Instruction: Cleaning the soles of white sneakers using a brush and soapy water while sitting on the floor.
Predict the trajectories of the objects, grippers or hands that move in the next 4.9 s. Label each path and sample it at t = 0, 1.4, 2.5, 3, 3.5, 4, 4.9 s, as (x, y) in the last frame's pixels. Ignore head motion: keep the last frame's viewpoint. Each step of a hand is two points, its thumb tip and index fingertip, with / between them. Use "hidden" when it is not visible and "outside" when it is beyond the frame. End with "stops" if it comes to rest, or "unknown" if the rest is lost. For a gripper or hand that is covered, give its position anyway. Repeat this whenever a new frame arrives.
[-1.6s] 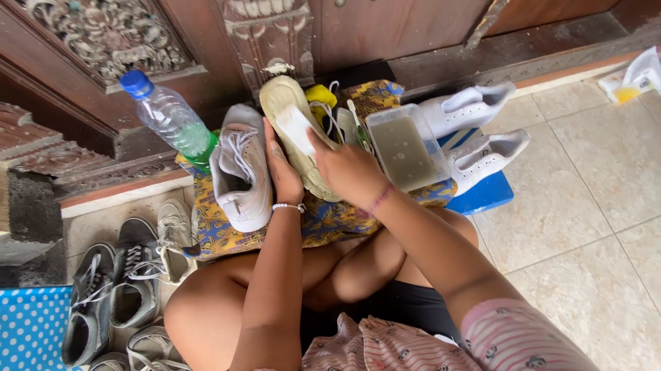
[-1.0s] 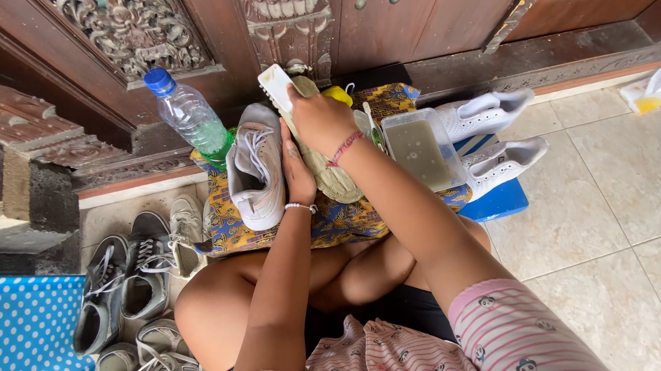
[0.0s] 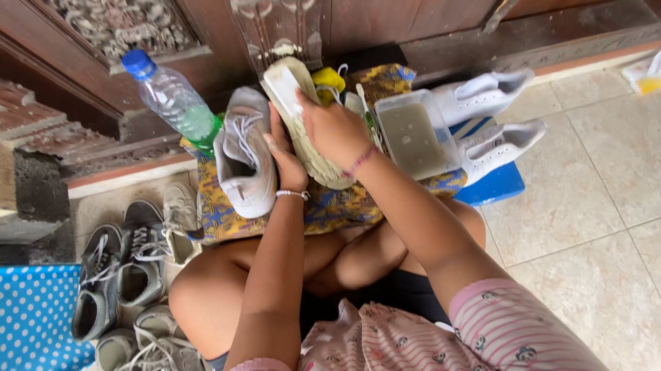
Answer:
white scrub brush: (289, 95) (347, 184) (342, 171) (284, 88) (344, 171) (294, 81) (313, 76)
sneaker with beige sole: (306, 140) (311, 122) (311, 123) (308, 143) (312, 123) (311, 136) (314, 126)
left hand: (265, 132)/(270, 101) (261, 135)/(272, 100) (271, 128)/(268, 100) (270, 129)/(270, 103) (270, 129)/(269, 101) (277, 128)/(272, 101) (278, 127)/(272, 102)
right hand: (306, 118)/(294, 94) (374, 204)/(356, 179) (367, 195)/(351, 165) (302, 116)/(289, 88) (371, 191)/(353, 162) (315, 106)/(300, 81) (328, 103)/(320, 79)

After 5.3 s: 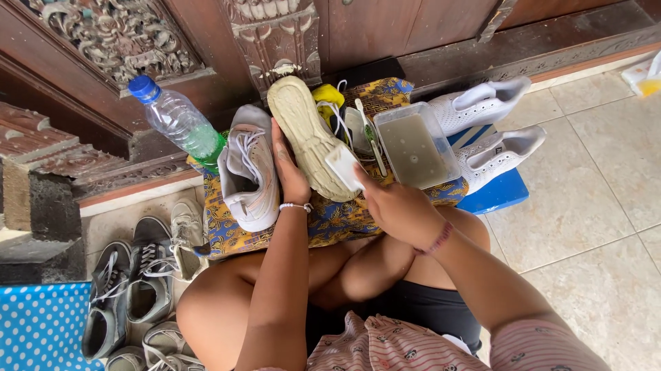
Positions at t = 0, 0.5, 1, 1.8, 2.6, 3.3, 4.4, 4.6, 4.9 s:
white scrub brush: (348, 170) (307, 115) (341, 173) (323, 137) (305, 107) (318, 134) (312, 126) (297, 91) (336, 167)
left hand: (275, 143)/(271, 119) (278, 144)/(271, 120) (276, 144)/(272, 120) (278, 144)/(270, 120) (289, 143)/(269, 121) stops
right hand: (373, 193)/(356, 163) (325, 145)/(315, 117) (365, 197)/(351, 167) (345, 164)/(331, 136) (322, 132)/(314, 107) (339, 158)/(329, 132) (328, 153)/(320, 128) (311, 117)/(306, 92) (356, 195)/(343, 163)

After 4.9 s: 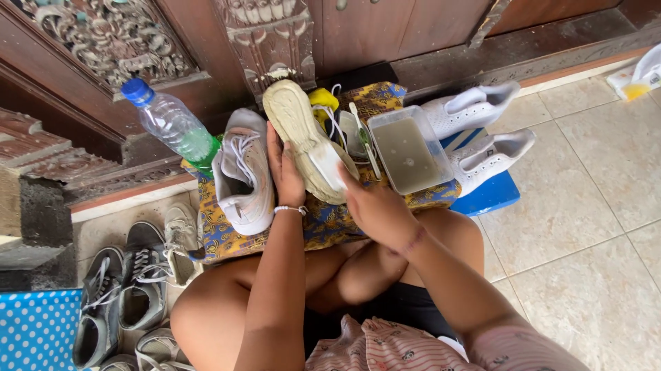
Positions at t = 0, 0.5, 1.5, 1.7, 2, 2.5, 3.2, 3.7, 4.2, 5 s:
white scrub brush: (332, 168) (285, 127) (331, 152) (301, 105) (307, 104) (334, 169) (327, 165) (280, 113) (314, 176) (299, 123)
sneaker with beige sole: (307, 141) (296, 147) (303, 138) (303, 144) (306, 142) (304, 138) (307, 140) (300, 155) (307, 140) (302, 148)
left hand: (285, 144)/(265, 122) (265, 149)/(267, 124) (281, 141)/(264, 120) (285, 143)/(266, 123) (284, 143)/(266, 123) (282, 141)/(264, 122) (284, 145)/(266, 123) (280, 146)/(267, 123) (266, 149)/(267, 123) (272, 147)/(268, 123)
right hand: (351, 196)/(338, 165) (304, 154)/(292, 124) (350, 176)/(337, 151) (316, 127)/(309, 102) (325, 132)/(314, 103) (356, 193)/(339, 163) (349, 190)/(334, 159) (299, 138)/(289, 111) (339, 198)/(321, 166) (318, 151)/(309, 122)

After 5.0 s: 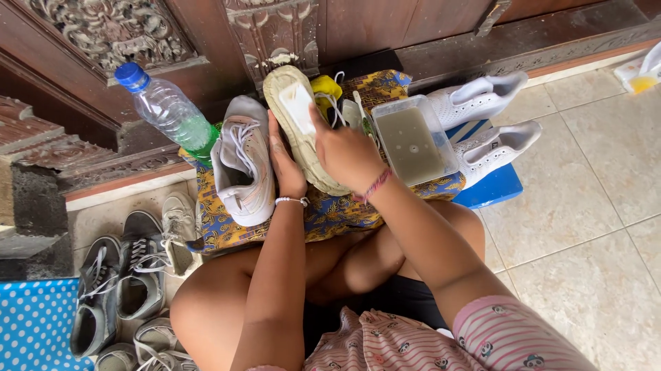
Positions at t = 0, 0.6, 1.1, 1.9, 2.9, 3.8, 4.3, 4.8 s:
white scrub brush: (302, 111) (298, 118) (303, 147) (285, 126) (325, 186) (321, 168) (277, 83) (346, 159)
sneaker with beige sole: (304, 138) (304, 140) (307, 133) (304, 124) (310, 133) (310, 131) (307, 150) (308, 130)
left hand: (273, 136)/(269, 111) (273, 136)/(267, 111) (274, 139)/(268, 113) (272, 136)/(270, 116) (272, 139)/(268, 112) (276, 138)/(269, 110) (285, 142)/(267, 113) (284, 134)/(266, 109)
right hand: (320, 142)/(311, 111) (318, 141)/(311, 111) (327, 173)/(316, 142) (305, 152)/(295, 121) (345, 212)/(330, 183) (346, 192)/(331, 163) (292, 106)/(281, 84) (366, 188)/(345, 154)

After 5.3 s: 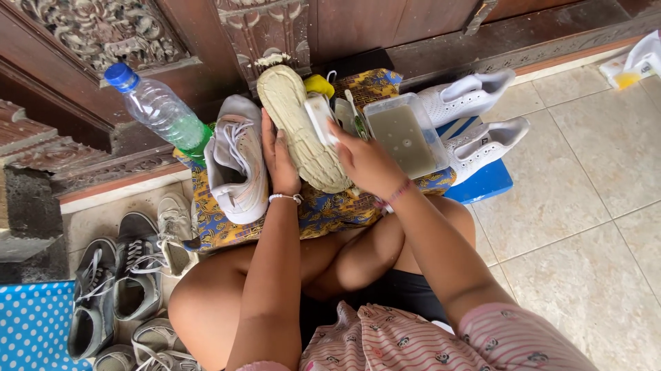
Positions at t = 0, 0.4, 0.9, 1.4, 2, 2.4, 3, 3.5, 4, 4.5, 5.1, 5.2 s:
white scrub brush: (323, 123) (342, 165) (278, 73) (337, 172) (289, 81) (333, 174) (282, 82) (324, 175) (270, 99) (345, 174) (290, 108) (305, 137)
right hand: (347, 146)/(327, 121) (366, 189)/(344, 159) (291, 100)/(283, 67) (359, 196)/(340, 163) (306, 105)/(294, 79) (359, 198)/(340, 167) (299, 112)/(288, 84) (346, 199)/(328, 168) (293, 132)/(275, 100) (363, 201)/(346, 168) (308, 140)/(294, 105) (325, 168)/(310, 132)

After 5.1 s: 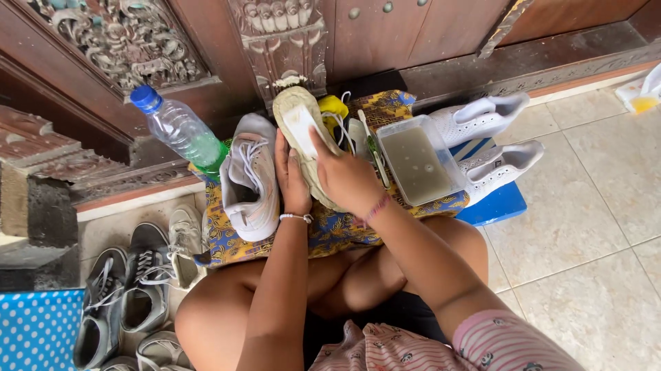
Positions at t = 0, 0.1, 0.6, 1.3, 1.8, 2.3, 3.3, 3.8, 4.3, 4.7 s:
white scrub brush: (306, 133) (319, 161) (374, 214) (361, 178) (312, 110) (350, 157) (332, 143) (353, 175) (324, 129) (353, 179)
right hand: (322, 164)/(310, 130) (338, 192)/(325, 157) (410, 246)/(401, 207) (398, 208)/(390, 185) (346, 145)/(337, 120) (391, 194)/(400, 191) (369, 178)/(357, 148) (393, 215)/(372, 179) (355, 168)/(342, 139) (391, 219)/(368, 184)

